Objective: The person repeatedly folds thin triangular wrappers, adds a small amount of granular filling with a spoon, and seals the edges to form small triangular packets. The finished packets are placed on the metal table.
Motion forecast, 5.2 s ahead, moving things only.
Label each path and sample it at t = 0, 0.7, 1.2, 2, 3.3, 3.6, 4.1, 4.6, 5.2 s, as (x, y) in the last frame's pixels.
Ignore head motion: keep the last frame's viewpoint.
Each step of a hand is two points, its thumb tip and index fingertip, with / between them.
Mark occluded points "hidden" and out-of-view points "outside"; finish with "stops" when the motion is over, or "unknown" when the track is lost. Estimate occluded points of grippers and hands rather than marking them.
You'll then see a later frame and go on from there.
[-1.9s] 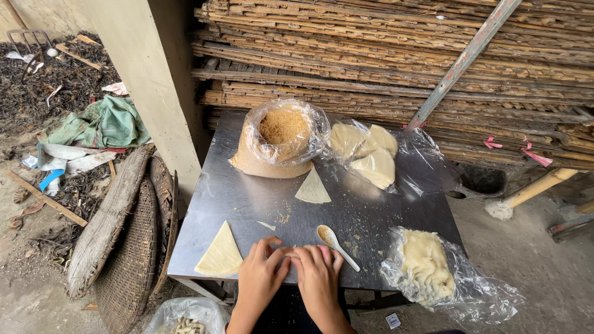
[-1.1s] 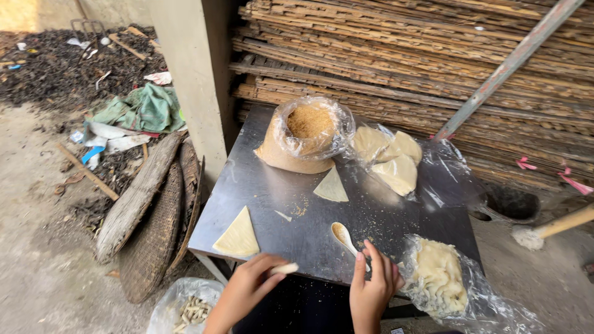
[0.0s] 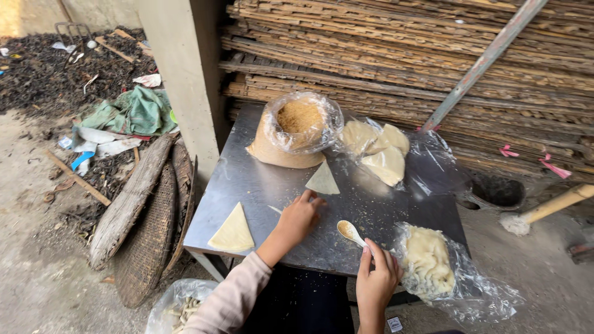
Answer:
white plastic spoon: (355, 238) (369, 234) (351, 142) (337, 117) (331, 252) (339, 251) (351, 241) (345, 232) (345, 232)
thin triangular wrapper: (323, 181) (329, 197) (321, 247) (325, 225) (315, 249) (314, 251) (317, 252) (315, 249) (315, 248)
left hand: (315, 215)/(323, 204) (320, 204)/(319, 200) (310, 272)/(318, 256) (325, 222)/(322, 220) (303, 268)/(302, 262) (303, 267)/(303, 262) (306, 273)/(311, 258) stops
right hand: (365, 249)/(368, 241) (386, 252)/(386, 243) (372, 152)/(368, 144) (361, 120)/(355, 116) (351, 262)/(346, 257) (359, 260)/(355, 256) (346, 265)/(356, 254) (327, 269)/(332, 260) (318, 271)/(324, 259)

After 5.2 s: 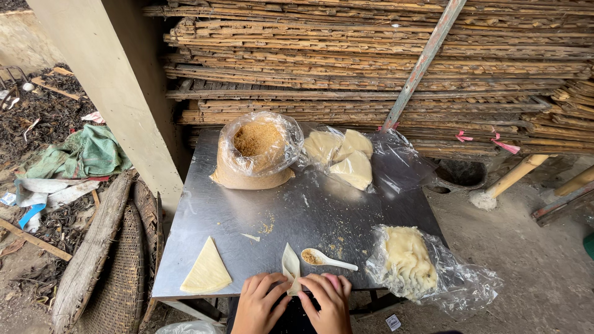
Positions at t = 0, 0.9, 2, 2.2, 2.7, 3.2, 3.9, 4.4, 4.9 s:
white plastic spoon: (325, 261) (325, 261) (325, 261) (325, 261) (325, 261) (325, 261) (325, 261) (316, 263) (309, 264)
thin triangular wrapper: (291, 269) (287, 259) (286, 258) (287, 259) (287, 257) (286, 254) (284, 252) (281, 248) (279, 252)
left hand: (288, 298)/(287, 286) (285, 269)/(282, 263) (284, 269)/(282, 266) (284, 272)/(284, 264) (285, 269)/(281, 265) (285, 265)/(283, 258) (282, 266)/(281, 253) (285, 261)/(284, 247) (277, 260)/(277, 246)
right hand: (299, 293)/(303, 278) (291, 268)/(295, 265) (294, 271)/(290, 261) (292, 275)/(291, 260) (298, 274)/(291, 258) (292, 265)/(290, 254) (290, 261)/(289, 249) (292, 254)/(287, 238) (318, 273)/(324, 257)

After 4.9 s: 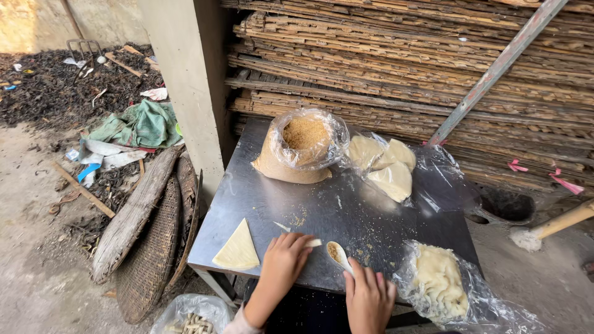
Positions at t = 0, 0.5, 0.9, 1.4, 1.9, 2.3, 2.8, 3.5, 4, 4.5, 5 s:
white plastic spoon: (343, 260) (376, 217) stops
thin triangular wrapper: hidden hidden hidden hidden (239, 233) (231, 228) (300, 304) (301, 306) (307, 304) (306, 298) (280, 288)
left hand: (309, 250)/(312, 237) (194, 320)/(183, 315) (216, 293)/(215, 298) (246, 259)/(245, 241) (228, 234)/(228, 230) (225, 227)/(228, 224) (294, 285)/(301, 291) (298, 292)/(303, 289) (297, 290)/(301, 292) (293, 286)/(297, 288) (263, 279)/(267, 276)
right hand: (346, 272)/(354, 258) (380, 248)/(388, 242) (363, 250)/(366, 244) (365, 234)/(373, 227) (318, 255)/(319, 245) (308, 263)/(307, 251) (304, 290)/(300, 280) (310, 288)/(312, 284) (301, 304)/(303, 290) (315, 288)/(318, 284) (350, 219)/(353, 218)

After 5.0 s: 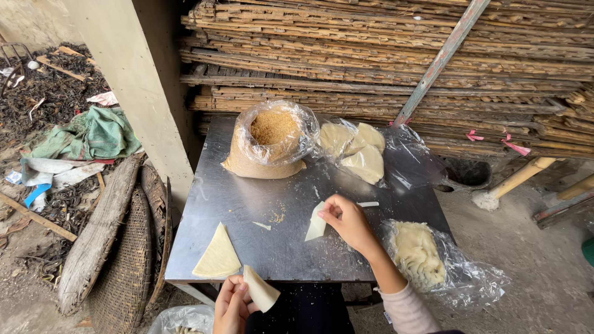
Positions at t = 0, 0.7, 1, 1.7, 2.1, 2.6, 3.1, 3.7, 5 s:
thin triangular wrapper: (316, 224) (299, 193) (300, 193) (298, 194) (293, 180) (310, 189) (303, 185) (301, 194) (301, 194)
thin triangular wrapper: (261, 290) (265, 293) (265, 293) (270, 293) (269, 297) (269, 296) (270, 297) (279, 297) (279, 300)
left hand: (242, 285)/(246, 282) (249, 285)/(252, 283) (251, 285)/(254, 283) (257, 286)/(261, 283) (255, 289)/(258, 287) (255, 290)/(258, 287) (256, 288)/(259, 285) (265, 288)/(267, 277) (269, 290)/(269, 287)
right hand: (321, 211)/(324, 209) (306, 210)/(290, 195) (307, 216)/(295, 198) (287, 222)/(283, 205) (304, 182)/(305, 180) (324, 199)/(321, 190) (305, 196)/(302, 195) (293, 230)/(288, 223) (293, 292)/(295, 287)

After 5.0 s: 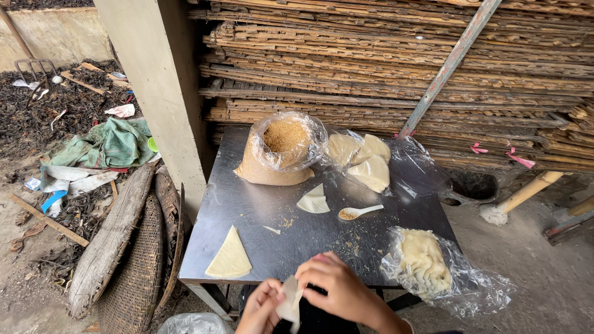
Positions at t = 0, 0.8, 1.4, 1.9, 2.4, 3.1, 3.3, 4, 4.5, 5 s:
thin triangular wrapper: hidden (353, 299) (363, 314) (336, 187) (310, 207) stops
thin triangular wrapper: (290, 302) (281, 254) (281, 254) (281, 254) (272, 253) (284, 269) (287, 272) (301, 273) (312, 211) (313, 216)
left hand: (281, 292)/(280, 289) (311, 202)/(321, 194) (305, 183)/(306, 178) (277, 261)/(278, 242) (265, 266)/(263, 245) (285, 269)/(284, 245) (288, 273)/(291, 253) (293, 270)/(292, 269) (301, 224)/(301, 220) (301, 236)/(303, 230)
right hand: (305, 289)/(306, 285) (370, 297)/(368, 298) (370, 320)/(369, 319) (337, 199)/(338, 195) (310, 221)/(312, 219) (289, 259)/(279, 238) (291, 260)/(280, 250) (311, 266)/(308, 268) (322, 222)/(324, 219) (326, 232)/(326, 227)

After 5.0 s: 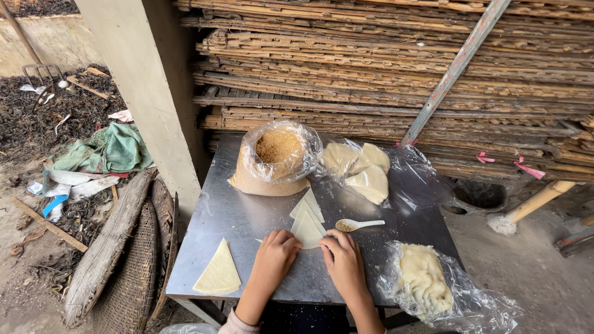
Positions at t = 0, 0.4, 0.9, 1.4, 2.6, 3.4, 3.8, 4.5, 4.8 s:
thin triangular wrapper: hidden hidden hidden hidden (298, 307) (308, 240) (310, 245) (310, 265) (311, 265)
small bunch of triangular wrappers: hidden hidden (222, 264) (282, 294) (287, 297) (266, 287) (272, 284) stops
left hand: (297, 251)/(298, 245) (277, 272)/(277, 262) (221, 277)/(220, 271) (272, 291)/(273, 276) (290, 303)/(289, 289) (257, 296)/(263, 274) (265, 294)/(270, 276) (268, 294)/(271, 285) (269, 296)/(272, 282)
right hand: (323, 248)/(323, 241) (338, 261)/(334, 249) (317, 283)/(310, 277) (286, 308)/(288, 296) (304, 299)/(295, 301) (319, 261)/(315, 243) (318, 272)/(311, 258) (312, 289)/(306, 271) (316, 294)/(315, 274)

